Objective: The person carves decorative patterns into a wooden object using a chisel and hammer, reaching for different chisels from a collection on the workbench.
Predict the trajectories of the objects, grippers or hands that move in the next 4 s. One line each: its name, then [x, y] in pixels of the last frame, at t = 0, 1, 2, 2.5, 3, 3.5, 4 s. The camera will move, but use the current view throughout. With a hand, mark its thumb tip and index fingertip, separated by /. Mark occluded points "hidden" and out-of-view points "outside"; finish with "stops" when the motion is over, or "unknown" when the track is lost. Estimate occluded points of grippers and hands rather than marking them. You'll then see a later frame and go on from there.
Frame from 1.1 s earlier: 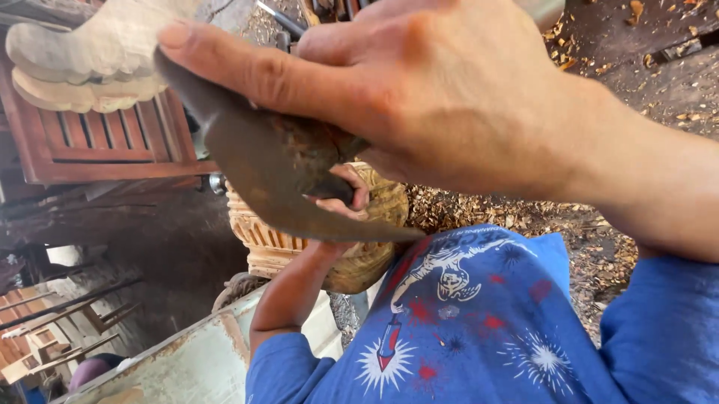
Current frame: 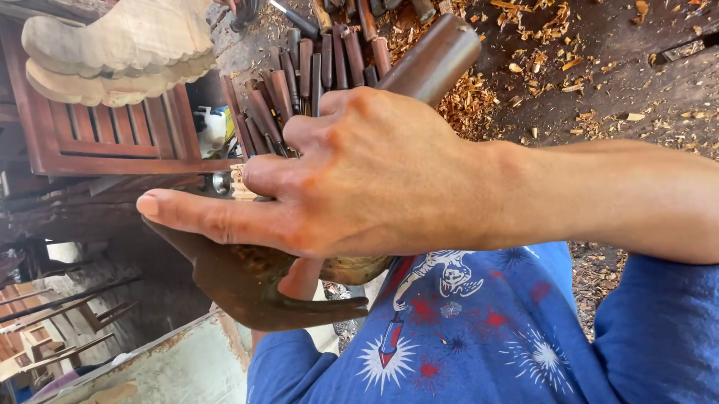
claw hammer with wooden handle: [309, 208] [368, 181] [553, 157] [542, 142] stops
chisel with dark gray handle: hidden hidden [291, 46] [311, 73] stops
chisel with dark brown handle: hidden hidden hidden [243, 113] [243, 113] [236, 107] [146, 76]
left hand: [241, 236]/[284, 202] [315, 196]/[354, 162] [295, 75]/[281, 55] [327, 98]/[308, 80] [314, 86]/[307, 83] [287, 111]/[274, 118] [164, 51]/[146, 56]
right hand: [316, 297]/[151, 216] [357, 176]/[252, 143] [524, 166]/[531, 137] [399, 217]/[369, 170] [408, 216]/[374, 178] [407, 209]/[383, 177] [400, 219]/[376, 183]

